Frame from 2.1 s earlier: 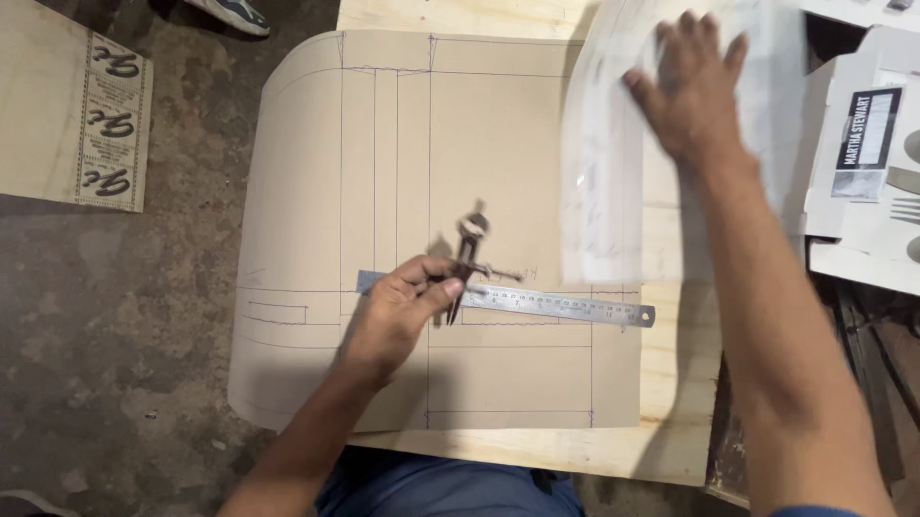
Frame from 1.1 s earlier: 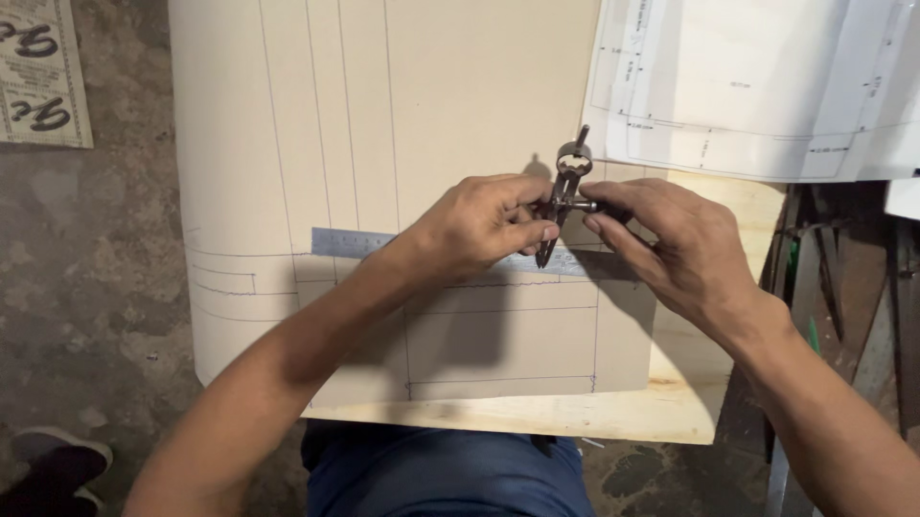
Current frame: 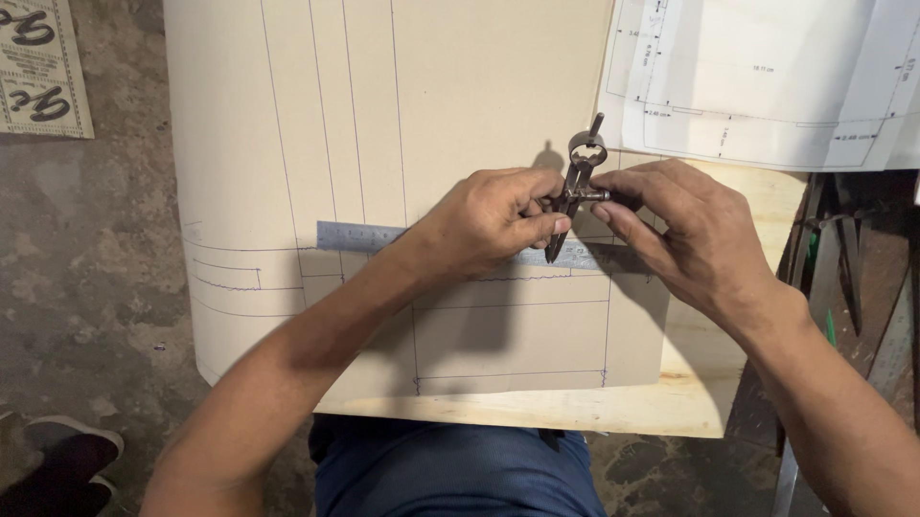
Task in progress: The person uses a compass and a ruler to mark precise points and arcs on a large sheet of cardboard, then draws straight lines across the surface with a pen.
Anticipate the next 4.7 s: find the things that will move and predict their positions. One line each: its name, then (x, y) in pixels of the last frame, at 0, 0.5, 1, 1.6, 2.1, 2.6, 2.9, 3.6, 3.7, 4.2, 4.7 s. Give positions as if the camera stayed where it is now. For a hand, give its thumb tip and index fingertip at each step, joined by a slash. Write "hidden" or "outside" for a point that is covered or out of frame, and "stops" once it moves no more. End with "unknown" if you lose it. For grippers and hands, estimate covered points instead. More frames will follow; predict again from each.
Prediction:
metal spring compass: (575, 190) (575, 176) (572, 178) (574, 177) (575, 183) (575, 183) (575, 185) (576, 181) (575, 182) (576, 184) (608, 181)
left hand: (568, 224)/(568, 210) (566, 210)/(568, 206) (563, 214)/(564, 210) (563, 216)/(569, 201) (565, 216)/(560, 215) (568, 217)/(563, 216) (566, 218)/(562, 217) (566, 217)/(559, 219) (568, 217)/(560, 216) (564, 226)/(558, 216) (593, 225)/(573, 216)
right hand: (600, 217)/(603, 181) (599, 200)/(603, 169) (598, 207)/(602, 175) (597, 206)/(603, 174) (596, 212)/(600, 178) (596, 209)/(612, 187) (592, 203)/(611, 189) (596, 208)/(605, 182) (595, 208)/(603, 183) (593, 205)/(605, 186) (608, 208)/(632, 117)

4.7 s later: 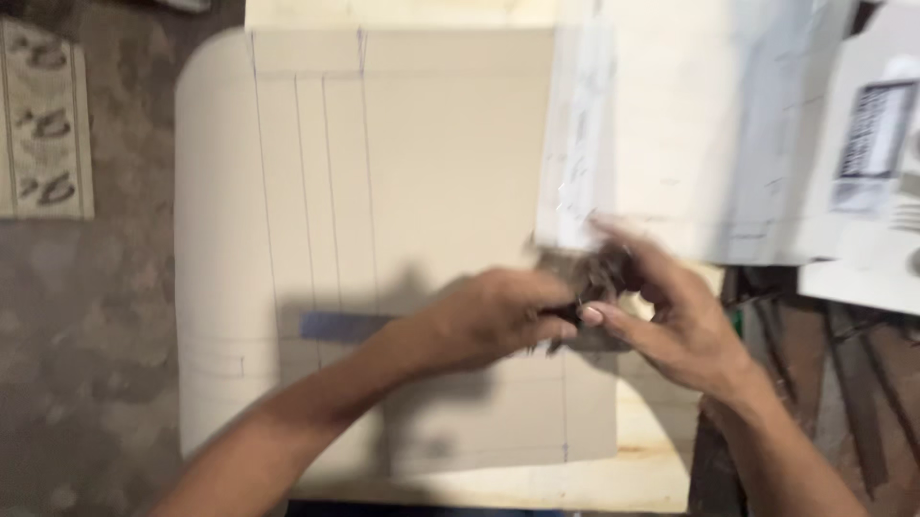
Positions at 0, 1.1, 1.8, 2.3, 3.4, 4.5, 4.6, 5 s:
metal spring compass: (586, 290) (568, 155) (504, 87) (505, 95) (596, 284) (567, 348) (573, 356) (725, 300)
large cardboard sheet with drawn lines: (338, 251) (258, 293) (291, 321) (291, 321) (291, 321) (291, 321) (291, 321) (271, 323)
left hand: (577, 326)/(561, 318) (470, 117)/(473, 85) (485, 161)/(487, 150) (487, 168)/(486, 160) (513, 305)/(509, 290) (543, 386)/(537, 379) (544, 386)/(536, 377) (358, 383)/(334, 283)
right hand: (588, 312)/(599, 241) (599, 144)/(598, 90) (518, 46)/(507, 18) (522, 53)/(513, 28) (631, 272)/(609, 238) (587, 340)/(581, 309) (594, 352)/(585, 320) (811, 262)/(790, 215)

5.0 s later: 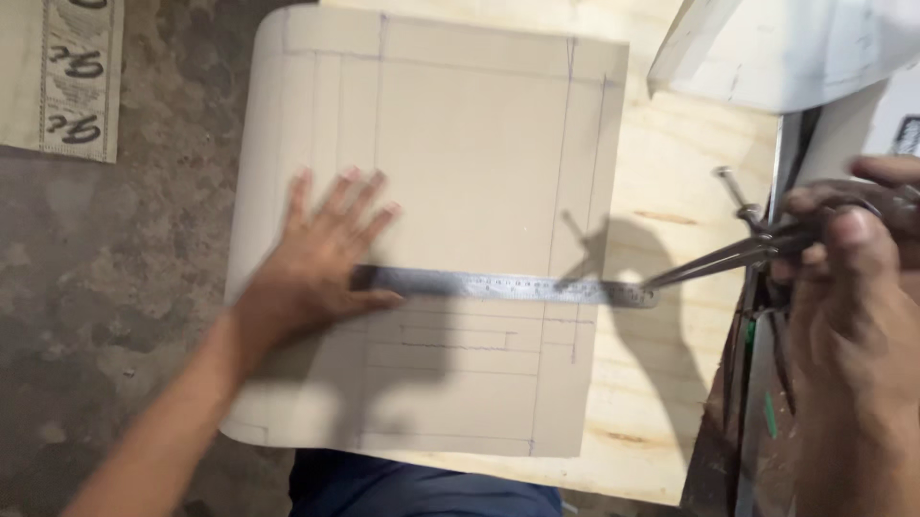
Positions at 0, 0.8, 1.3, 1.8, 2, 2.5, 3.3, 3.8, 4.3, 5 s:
metal spring compass: (762, 247) (494, 112) (498, 87) (504, 85) (504, 90) (534, 140) (519, 312) (519, 316) (525, 327) (456, 116)
large cardboard sheet with drawn lines: (338, 230) (450, 289) (450, 289) (450, 289) (450, 289) (450, 289) (450, 289) (450, 289) (450, 289) (476, 276)
left hand: (409, 297)/(400, 204) (479, 147)/(479, 143) (482, 137)/(484, 130) (486, 140)/(485, 135) (489, 144)/(489, 141) (493, 191)/(492, 178) (502, 347)/(498, 342) (502, 350)/(501, 346) (495, 354)/(491, 345) (415, 194)/(416, 185)
right hand: (843, 213)/(829, 176) (480, 77)/(488, 61) (482, 51)/(493, 42) (485, 49)/(496, 40) (484, 54)/(495, 45) (521, 104)/(539, 87) (508, 296)/(510, 280) (506, 300)/(513, 284) (511, 323)/(531, 306) (464, 108)/(467, 67)

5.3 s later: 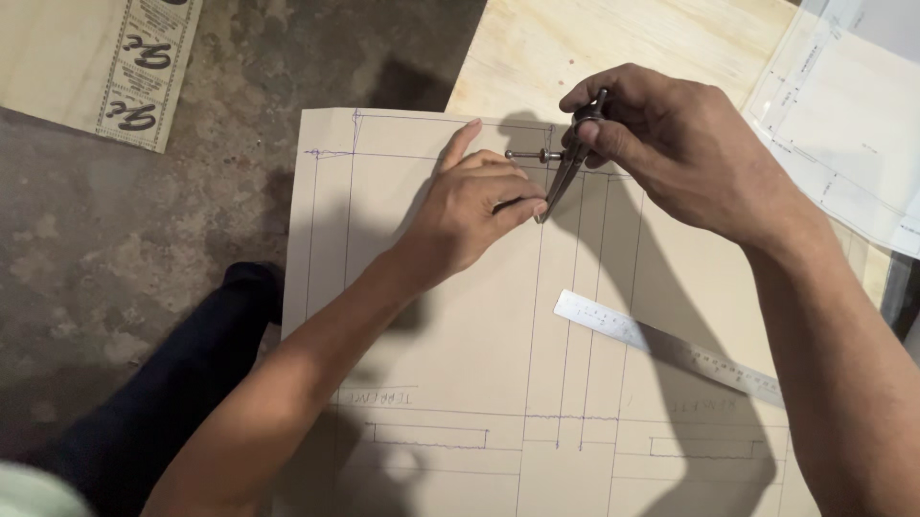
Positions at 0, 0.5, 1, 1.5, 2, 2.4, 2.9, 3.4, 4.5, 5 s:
metal spring compass: (572, 155) (571, 158) (587, 168) (570, 352) (570, 355) (570, 352) (730, 350) (754, 361) hidden (633, 231)
large cardboard sheet with drawn lines: (578, 342) (578, 342) (578, 342) (578, 342) (578, 342) (578, 342) (578, 342) (501, 292) (738, 293) (670, 360)
left hand: (538, 213)/(536, 210) (541, 216)/(537, 212) (550, 216)/(542, 203) (541, 384)/(540, 373) (547, 385)/(542, 377) (549, 382)/(546, 372) (415, 271)/(415, 248) (229, 251)/(232, 235) (465, 274)/(428, 215) (472, 241)/(474, 218)
right hand: (587, 133)/(581, 109) (587, 132)/(583, 111) (612, 156)/(613, 128) (592, 346)/(582, 314) (581, 343)/(568, 311) (584, 344)/(573, 313) (774, 342)/(776, 312) (770, 322)/(773, 309) outside (648, 250)/(663, 216)

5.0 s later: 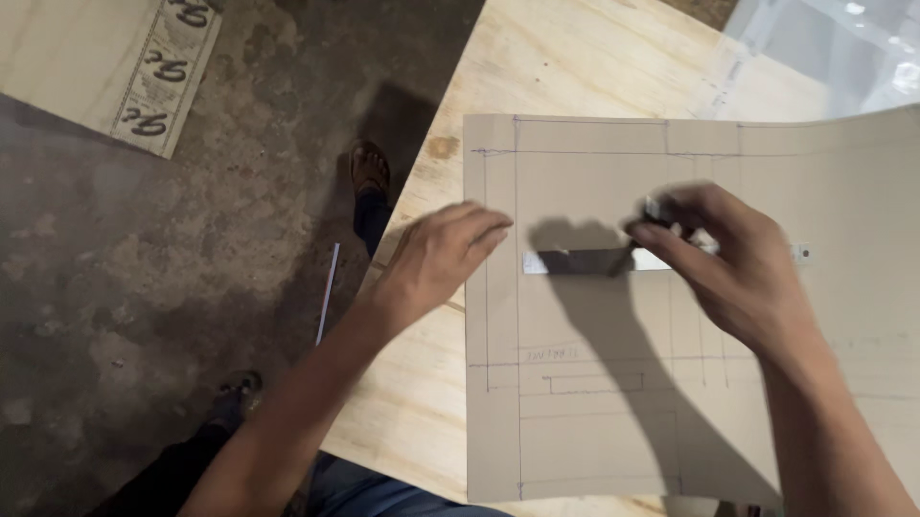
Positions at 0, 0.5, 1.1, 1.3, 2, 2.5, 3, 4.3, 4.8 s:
metal spring compass: (644, 230) (527, 178) (527, 177) (527, 176) (577, 265) (525, 325) (528, 325) (636, 458) (636, 458)
steel ruler: (664, 258) (664, 258) (664, 258) (664, 258) (664, 258) (664, 258) (664, 258) (565, 337) (574, 336)
large cardboard sheet with drawn lines: (712, 299) (712, 299) (712, 299) (712, 299) (712, 299) (712, 299) (712, 299) (747, 353) (643, 292)
left hand: (502, 235)/(502, 217) (507, 215)/(506, 210) (509, 223)/(507, 217) (507, 223)/(505, 218) (492, 297)/(492, 293) (508, 359)/(504, 353) (512, 358)/(506, 353) (512, 290)/(523, 285) (523, 339)/(531, 279)
right hand: (657, 244)/(668, 218) (535, 168)/(538, 140) (535, 161)/(533, 137) (532, 159)/(533, 136) (570, 260)/(573, 219) (525, 320)/(524, 293) (530, 321)/(532, 293) (814, 492)/(826, 467) (788, 476)/(860, 462)

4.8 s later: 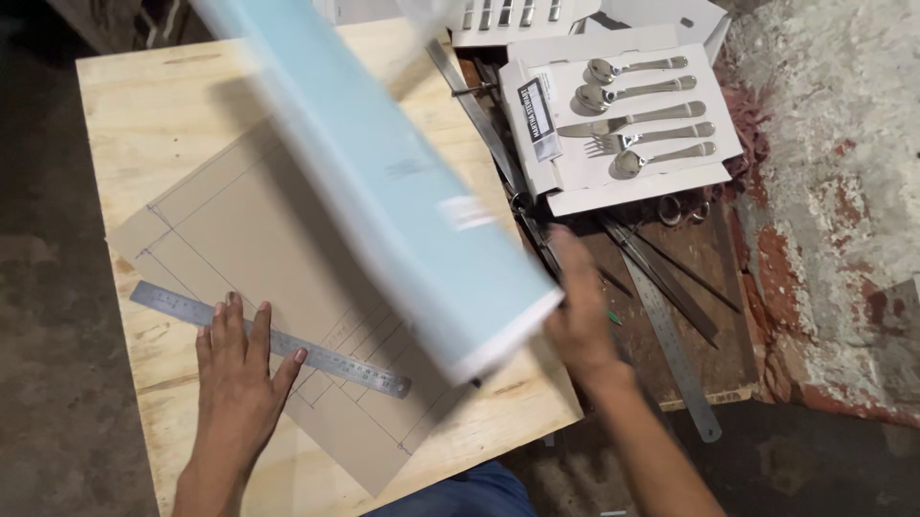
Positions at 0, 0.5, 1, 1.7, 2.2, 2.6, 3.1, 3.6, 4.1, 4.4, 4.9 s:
steel ruler: (270, 339) (263, 362) (277, 369) (272, 379) (267, 369) (267, 367) (273, 367) stops
large cardboard sheet with drawn lines: (352, 244) (420, 213) stops
green ballpoint pen: (612, 316) (621, 290) (552, 319) (395, 385) (393, 393) (392, 399) (401, 403) (399, 401) (341, 327) (258, 299) (238, 311)
left hand: (298, 354)/(259, 309) (308, 380)/(232, 316) (330, 405)/(232, 354) (331, 405)/(231, 343) (329, 403)/(229, 340) (329, 401)/(225, 339) (326, 398)/(230, 335) stops
right hand: (541, 284)/(560, 237) (635, 302)/(634, 278) (621, 302)/(635, 284) (362, 386)/(365, 372) (361, 395)/(365, 385) (360, 400)/(364, 386) (376, 399)/(380, 388) (377, 397)/(385, 387) (320, 342)/(323, 328) (255, 312)/(254, 300) (236, 316)/(236, 305)

